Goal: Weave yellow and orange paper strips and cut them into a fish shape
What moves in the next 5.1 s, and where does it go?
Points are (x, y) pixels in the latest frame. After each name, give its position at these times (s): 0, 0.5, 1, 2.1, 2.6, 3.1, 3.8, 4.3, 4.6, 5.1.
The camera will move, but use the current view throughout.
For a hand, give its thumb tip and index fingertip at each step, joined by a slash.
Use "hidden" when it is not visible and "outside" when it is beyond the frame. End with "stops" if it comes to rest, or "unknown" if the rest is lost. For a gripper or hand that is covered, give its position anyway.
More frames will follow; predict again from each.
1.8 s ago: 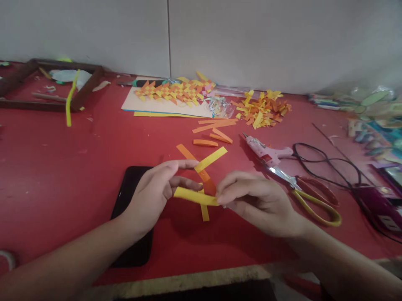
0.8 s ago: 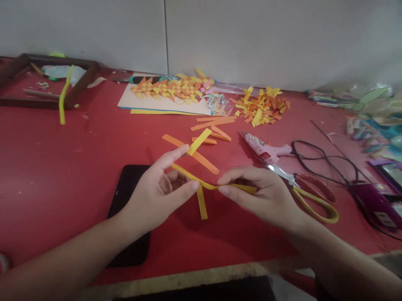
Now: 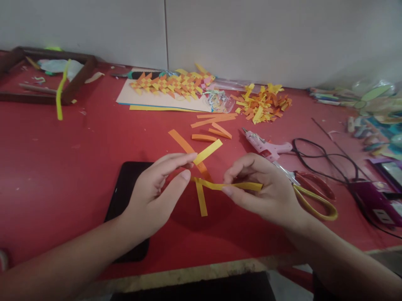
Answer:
woven yellow and orange paper strips: (197, 161) (206, 172) (208, 176) (210, 180) (202, 170) (207, 172) (216, 168) (218, 168) stops
yellow paper strip: (219, 186) (219, 187) (218, 186) (219, 185) (212, 172) (217, 175) (219, 174) (222, 173) stops
left hand: (187, 170)/(200, 158) (196, 186)/(211, 171) (198, 188)/(211, 176) (206, 192)/(211, 177) (200, 179)/(202, 164) (202, 184)/(208, 167) (200, 192)/(218, 167) (201, 193)/(219, 168) stops
right hand: (222, 186)/(233, 182) (222, 188)/(236, 183) (216, 186)/(235, 179) (217, 188)/(237, 174) (233, 169)/(235, 191) (212, 183)/(206, 173) (218, 175)/(217, 176) (219, 176)/(220, 180) (218, 177)/(217, 177) (218, 177)/(215, 174)

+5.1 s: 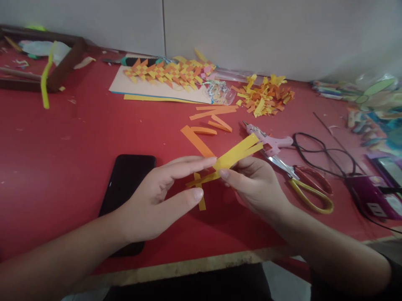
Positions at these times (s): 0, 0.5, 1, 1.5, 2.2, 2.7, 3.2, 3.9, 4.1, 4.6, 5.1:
woven yellow and orange paper strips: (219, 164) (214, 165) (206, 174) (204, 181) (203, 179) (193, 162) (188, 155) (185, 152) (185, 152) (188, 154) (188, 154)
yellow paper strip: (224, 166) (222, 166) (223, 171) (222, 177) (220, 178) hidden hidden hidden hidden hidden hidden
pink hot glue gun: (266, 140) (266, 140) (266, 140) (266, 140) (266, 140) (266, 143) (316, 119) (255, 183) stops
left hand: (201, 189)/(221, 162) (202, 176)/(216, 160) (207, 177)/(192, 135) (208, 180)/(188, 132) (206, 179)/(184, 135) (189, 159)/(180, 140) (185, 157)/(174, 133) (184, 156)/(172, 131) (183, 156)/(173, 132) (187, 158)/(176, 133) (187, 159)/(177, 132)
right hand: (218, 171)/(215, 168) (228, 167)/(218, 174) (212, 179)/(205, 175) (223, 168)/(220, 180) (226, 163)/(227, 181) (291, 141)/(271, 134) (291, 132)/(284, 119) (244, 186)/(241, 176) (240, 189)/(240, 176) (244, 187)/(243, 178) (246, 186)/(245, 179)

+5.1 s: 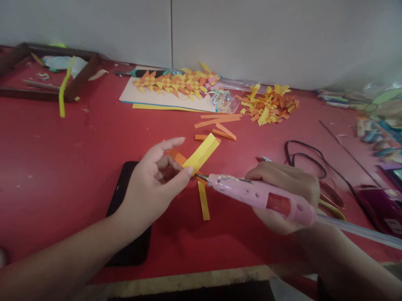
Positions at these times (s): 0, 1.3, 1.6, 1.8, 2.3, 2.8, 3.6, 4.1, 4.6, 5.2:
woven yellow and orange paper strips: (193, 163) (190, 162) (188, 159) (188, 157) (187, 156) (193, 165) (209, 187) (208, 182) (206, 175) (209, 175)
yellow paper strip: (203, 201) (203, 201) (203, 201) (203, 201) (212, 210) (246, 181) (230, 200) (230, 177) (250, 172) (232, 178)
pink hot glue gun: (261, 196) (267, 162) (264, 152) stops
left hand: (192, 168)/(183, 141) (189, 165)/(179, 140) (188, 163)/(178, 140) (187, 160)/(175, 137) (182, 157)/(175, 137) (192, 169)/(185, 157) (208, 194)/(209, 203) (203, 189)/(207, 194) (204, 185)/(209, 178) (203, 187)/(210, 181)
right hand: (251, 197)/(250, 190) (269, 169)/(262, 164) (286, 153)/(270, 146) (267, 149)/(255, 142) (210, 196)/(208, 196) (245, 166)/(234, 165) (222, 202)/(217, 179) (223, 192)/(228, 174) (229, 179)/(232, 184) (217, 188)/(220, 188)

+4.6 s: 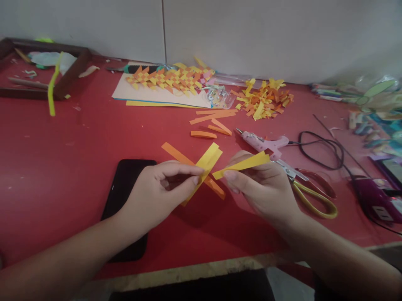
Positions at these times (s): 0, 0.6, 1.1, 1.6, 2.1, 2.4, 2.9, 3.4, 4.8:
woven yellow and orange paper strips: (201, 170) (204, 170) (206, 171) (206, 171) (206, 171) (207, 170) (208, 171) (210, 172) (206, 197)
yellow paper strip: (242, 165) (226, 172) (225, 170) (223, 168) (224, 166) (226, 167) (224, 167) (227, 171) hidden
left hand: (199, 180)/(204, 173) (198, 182)/(205, 176) (201, 182)/(206, 177) (204, 184)/(204, 176) (202, 183)/(202, 175) (203, 182)/(202, 176) (201, 182)/(202, 176) (201, 183)/(202, 179) (209, 195)/(202, 180)
right hand: (223, 173)/(225, 177) (212, 182)/(214, 182) (211, 180)/(207, 175) (212, 180)/(210, 177) (212, 178)/(208, 175) (212, 177)/(216, 180) (208, 183)/(205, 177) (206, 187)/(200, 180) (228, 184)/(219, 188)

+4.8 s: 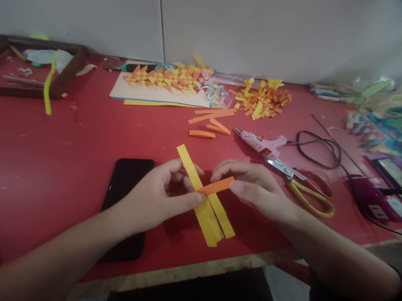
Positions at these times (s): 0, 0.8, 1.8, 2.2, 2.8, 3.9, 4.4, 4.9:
woven yellow and orange paper strips: (204, 196) (201, 194) (202, 189) (201, 185) (205, 189) (207, 195) (205, 192) (207, 182)
left hand: (207, 195)/(200, 180) (204, 191)/(196, 175) (191, 187)/(184, 193) (207, 214)/(200, 200) (207, 224)/(196, 206) (199, 203)/(196, 196) (193, 194)/(196, 180) (188, 184)/(198, 187)
right hand: (226, 184)/(217, 187) (204, 196)/(209, 203) (212, 177)/(213, 173) (211, 187)/(204, 191) (208, 181)/(202, 157) (210, 187)/(206, 188) (213, 186)/(209, 186) unknown

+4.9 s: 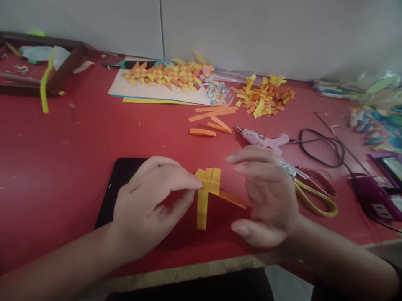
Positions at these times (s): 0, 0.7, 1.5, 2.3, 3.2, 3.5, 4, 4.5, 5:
woven yellow and orange paper strips: (208, 182) (211, 182) (218, 168) (208, 175) (201, 174) (203, 175) (209, 173) (210, 185) (210, 188)
left hand: (189, 184)/(199, 188) (184, 181)/(197, 178) (199, 180)/(200, 195) (203, 184)/(193, 188) (194, 175)/(184, 179) (196, 178)/(191, 171) (192, 188)/(196, 172) (195, 184)/(190, 163) (199, 178)/(188, 170)

